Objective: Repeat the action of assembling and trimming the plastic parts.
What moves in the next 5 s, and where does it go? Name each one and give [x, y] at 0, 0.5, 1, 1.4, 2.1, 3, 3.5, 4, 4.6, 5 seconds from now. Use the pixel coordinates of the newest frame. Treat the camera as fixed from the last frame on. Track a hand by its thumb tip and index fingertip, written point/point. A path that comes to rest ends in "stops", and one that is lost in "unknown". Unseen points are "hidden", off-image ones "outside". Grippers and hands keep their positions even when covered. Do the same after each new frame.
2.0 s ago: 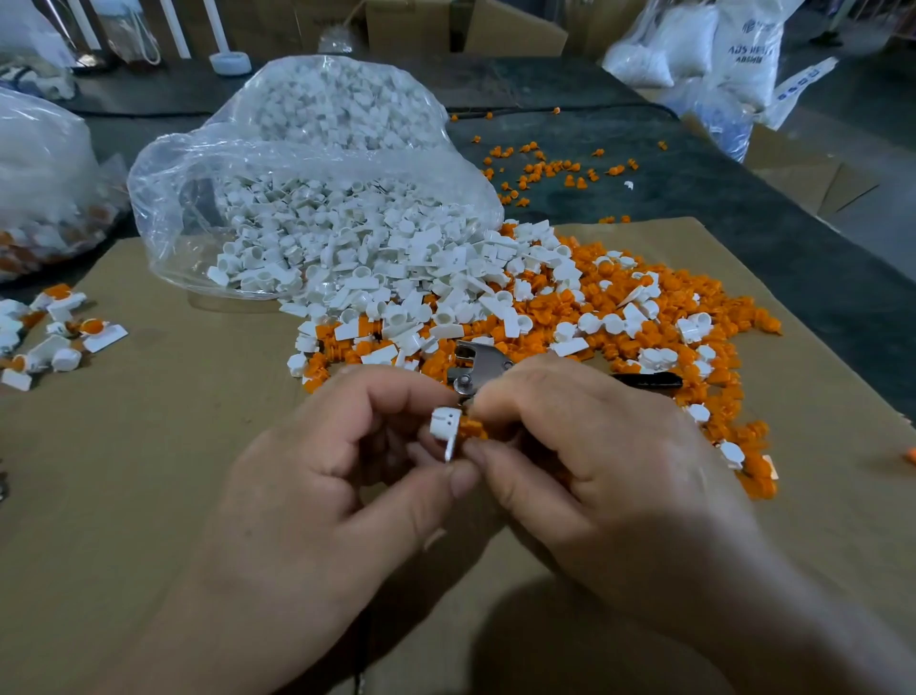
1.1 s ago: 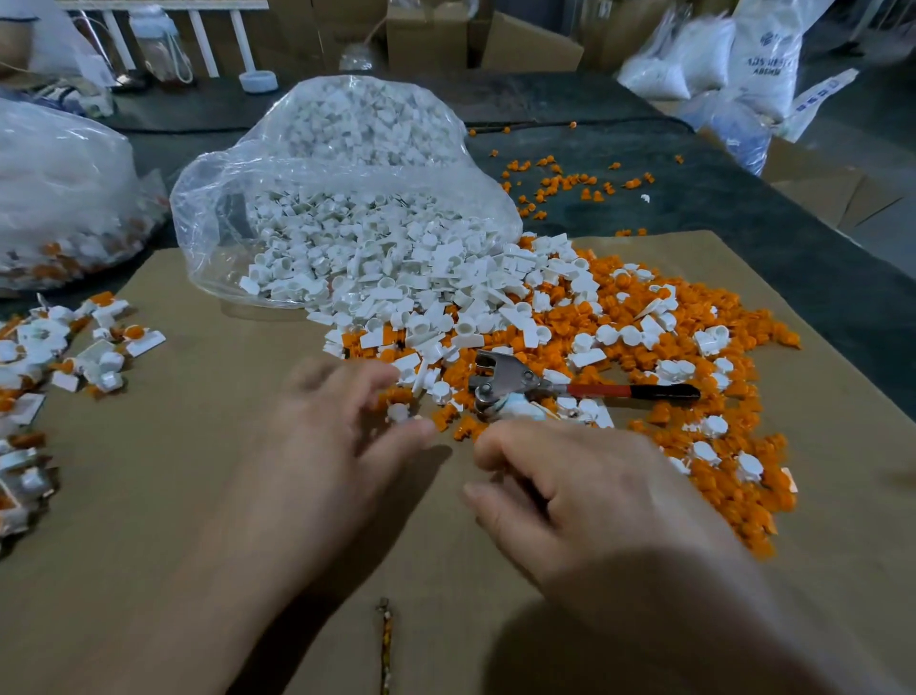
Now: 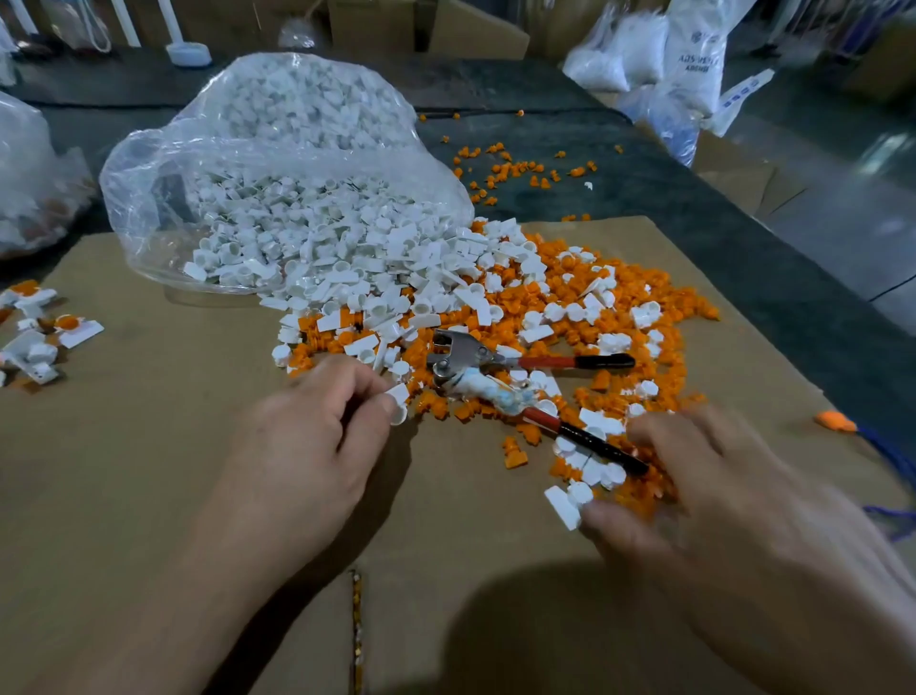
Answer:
pliers with taped red and black handles: [501, 387] [501, 387] [507, 383] [509, 387] [503, 372] [472, 368] stops
white plastic tabbed cap: [396, 401] [408, 413] [410, 413] [412, 419] [413, 420] [422, 421] [406, 413] [414, 394] [423, 388] [431, 390]
orange plastic plug: hidden hidden hidden hidden hidden hidden [528, 372] [520, 332] [510, 365] [506, 369]
bunch of loose orange and white parts: [618, 470] [616, 495] [591, 445] [608, 471] [525, 447] [502, 441] [472, 443] stops
left hand: [391, 393]/[390, 412] [400, 405]/[399, 425] [397, 408]/[396, 428] [399, 409]/[398, 430] [401, 410]/[399, 427] [408, 420]/[419, 384] [399, 410]/[408, 404] [410, 403]/[414, 377] [414, 410]/[412, 375] [422, 406]/[428, 383]
right hand: [596, 528]/[601, 415] [567, 534]/[625, 457] [594, 472]/[588, 376] [650, 538]/[637, 444] [498, 472]/[520, 410] [529, 460]/[552, 445] [516, 389]/[511, 379] [509, 344]/[489, 328] [499, 385]/[478, 355] [510, 384]/[467, 355]

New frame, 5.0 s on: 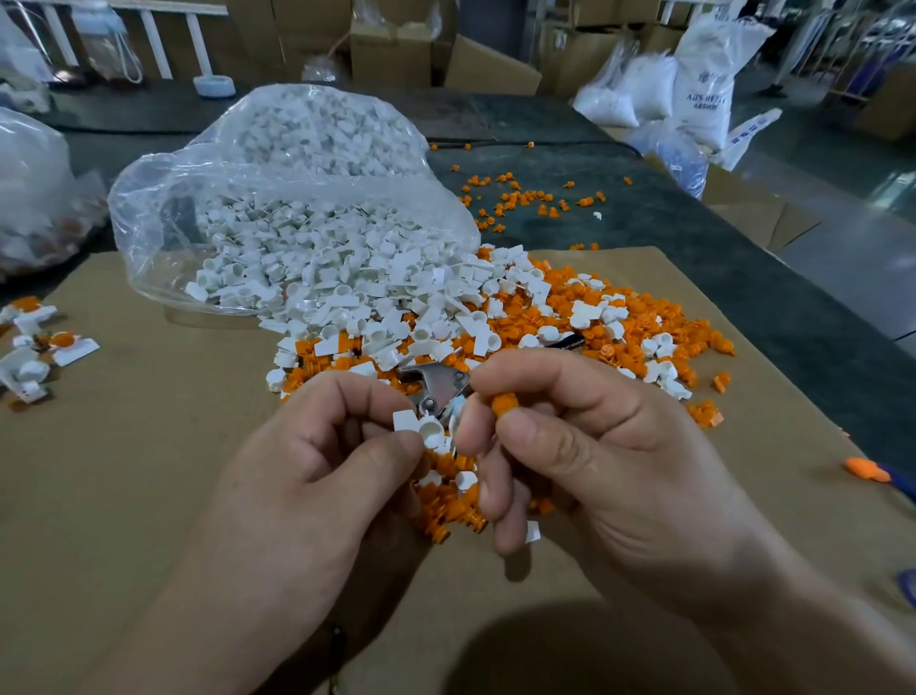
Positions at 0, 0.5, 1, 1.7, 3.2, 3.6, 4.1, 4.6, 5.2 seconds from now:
pliers with taped red and black handles: [447, 385] [447, 385] [447, 385] [447, 385] [482, 401] [491, 378] [495, 368] [453, 391] [421, 392]
white plastic tabbed cap: [419, 427] [424, 428] [426, 425] [431, 436] [393, 417] [391, 418] [409, 412] [469, 455] [496, 472]
orange plastic plug: [504, 406] [508, 412] [478, 436] [449, 445] [411, 424] [408, 425] [431, 422] [489, 478] [513, 496]
left hand: [413, 441]/[420, 416] [430, 450]/[425, 422] [427, 452]/[433, 407] [449, 470]/[449, 418] [408, 434]/[403, 409] [402, 431]/[396, 400] [444, 472]/[431, 410] [490, 501]/[524, 461] [500, 493]/[496, 434]
right hand: [507, 422]/[461, 388] [500, 433]/[464, 402] [465, 461]/[462, 410] [455, 449]/[441, 450] [537, 434]/[485, 337] [519, 394]/[508, 354] [524, 424]/[498, 381] [465, 448]/[457, 379] [466, 487]/[445, 381]

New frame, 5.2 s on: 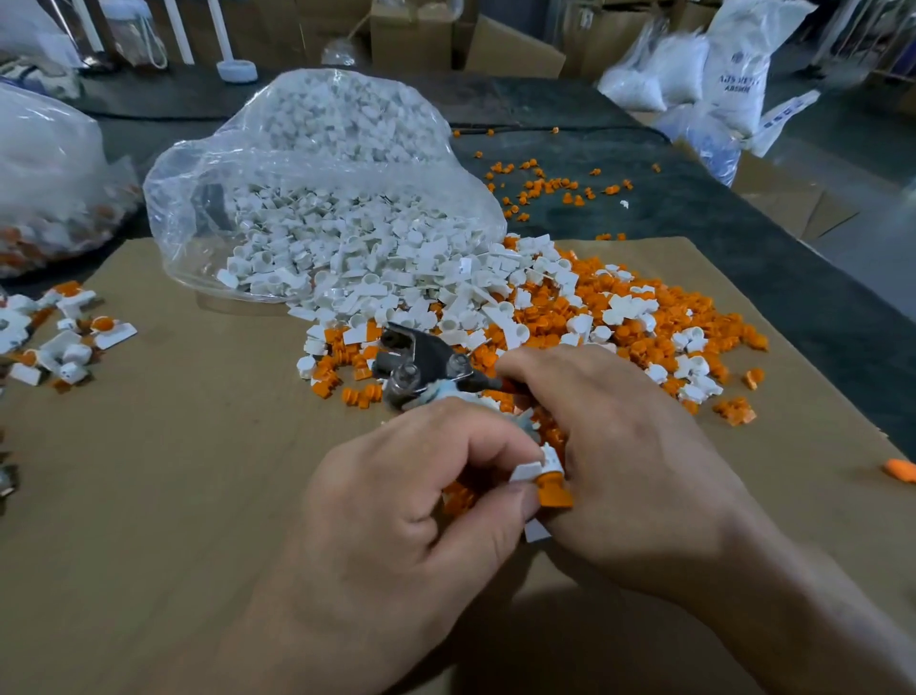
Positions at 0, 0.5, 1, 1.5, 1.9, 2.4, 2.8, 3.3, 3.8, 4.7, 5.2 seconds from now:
pliers with taped red and black handles: [455, 384] [541, 374] [538, 405] [537, 421] [537, 429] [542, 437] [538, 431] [542, 412] [514, 379] stops
white plastic tabbed cap: [535, 466] [445, 392] [407, 369] [418, 380] [428, 390] [431, 393] [426, 381] [432, 421] [473, 423] [482, 440] hidden
orange plastic plug: [552, 490] [465, 403] [429, 375] [438, 390] [448, 402] [449, 405] [442, 396] [450, 436] [490, 434] [505, 437] hidden
left hand: [540, 487]/[535, 428] [469, 415]/[451, 374] [441, 415]/[425, 379] [437, 418]/[425, 382] [432, 424]/[433, 390] [438, 420]/[431, 395] [427, 406]/[425, 381] [438, 453]/[440, 459] [509, 478]/[468, 397] unknown
right hand: [497, 479]/[475, 373] [574, 429]/[551, 365] [580, 458]/[530, 382] [583, 469]/[526, 403] [581, 472]/[528, 410] [562, 466]/[561, 461] [553, 457]/[563, 463] [539, 450]/[548, 382] [501, 444]/[497, 432] [500, 434]/[497, 447] [491, 544]/[526, 463]

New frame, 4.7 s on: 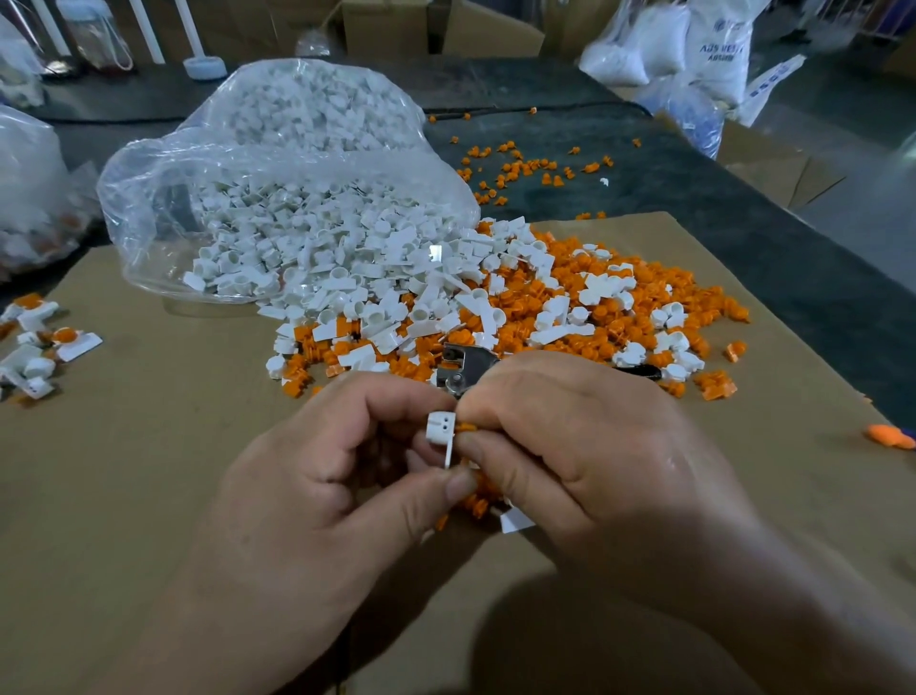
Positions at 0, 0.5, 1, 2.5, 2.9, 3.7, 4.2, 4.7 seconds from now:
white plastic tabbed cap: hidden hidden hidden [452, 414] [388, 393] [410, 399] [411, 401] [419, 409]
orange plastic plug: hidden hidden hidden hidden [480, 422] [495, 382] [453, 412] [450, 414]
right hand: [459, 424]/[459, 438] [456, 538]/[494, 452] [448, 475]/[487, 450] [459, 406]/[433, 410] [463, 446]/[430, 414] [490, 394]/[447, 390] [475, 421]/[444, 407] [466, 418]/[442, 408]

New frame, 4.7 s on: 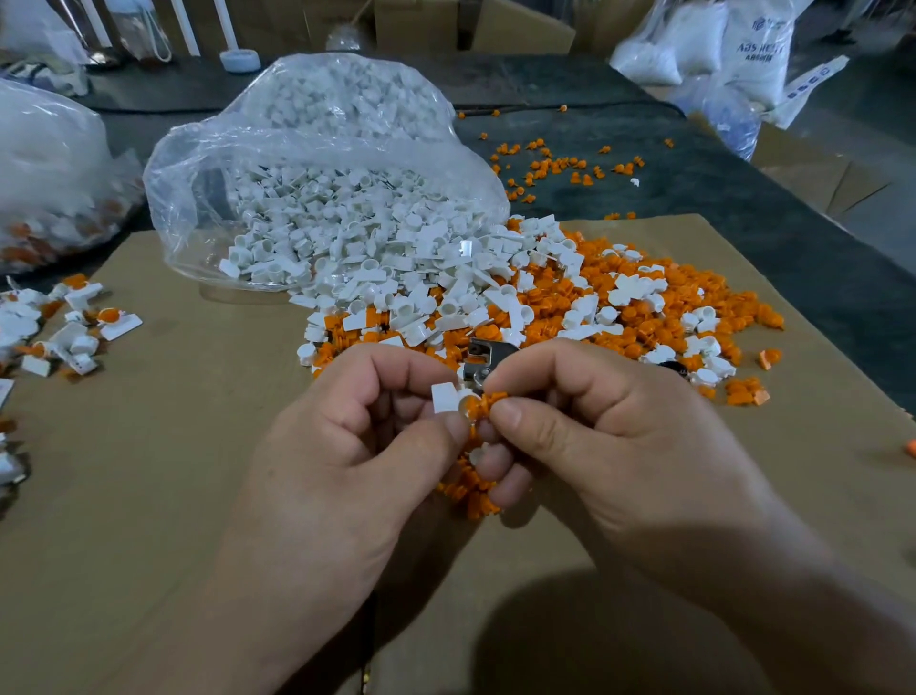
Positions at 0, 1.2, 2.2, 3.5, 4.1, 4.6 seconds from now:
pliers with taped red and black handles: [490, 358] [490, 358] [490, 358] [490, 358] [535, 392] [529, 390]
white plastic tabbed cap: [454, 400] [465, 412] [464, 402] [456, 411] [424, 390] [420, 388]
orange plastic plug: [484, 406] [480, 422] [507, 408] [474, 424] [445, 397] [439, 396]
left hand: [458, 433]/[456, 378] [487, 456]/[478, 391] [488, 424]/[469, 415] [482, 447]/[466, 405] [463, 427]/[431, 385] [435, 419]/[425, 384]
right hand: [499, 411]/[476, 399] [497, 459]/[481, 453] [500, 395]/[495, 424] [480, 431]/[465, 436] [572, 435]/[557, 348] [557, 423]/[565, 372]

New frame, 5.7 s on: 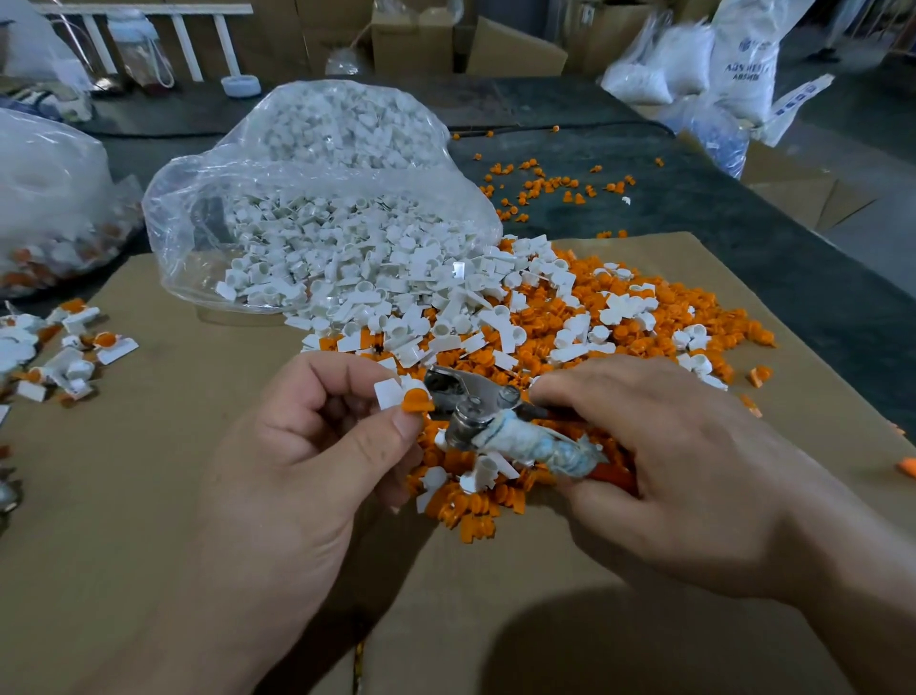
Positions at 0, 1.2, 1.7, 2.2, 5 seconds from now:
pliers with taped red and black handles: [518, 433] [519, 439] [520, 443] [526, 453] [506, 387]
white plastic tabbed cap: [396, 391] [406, 400] [412, 404] [411, 404] [466, 456]
orange plastic plug: [417, 401] [426, 411] [432, 416] [430, 417] [489, 453]
left hand: [412, 429]/[402, 401] [422, 433]/[404, 404] [420, 423]/[412, 405] [424, 416]/[420, 413] unknown
right hand: [559, 475]/[518, 412] [571, 477]/[508, 420] [559, 483]/[515, 435] [548, 483]/[556, 480] [482, 452]/[475, 468]

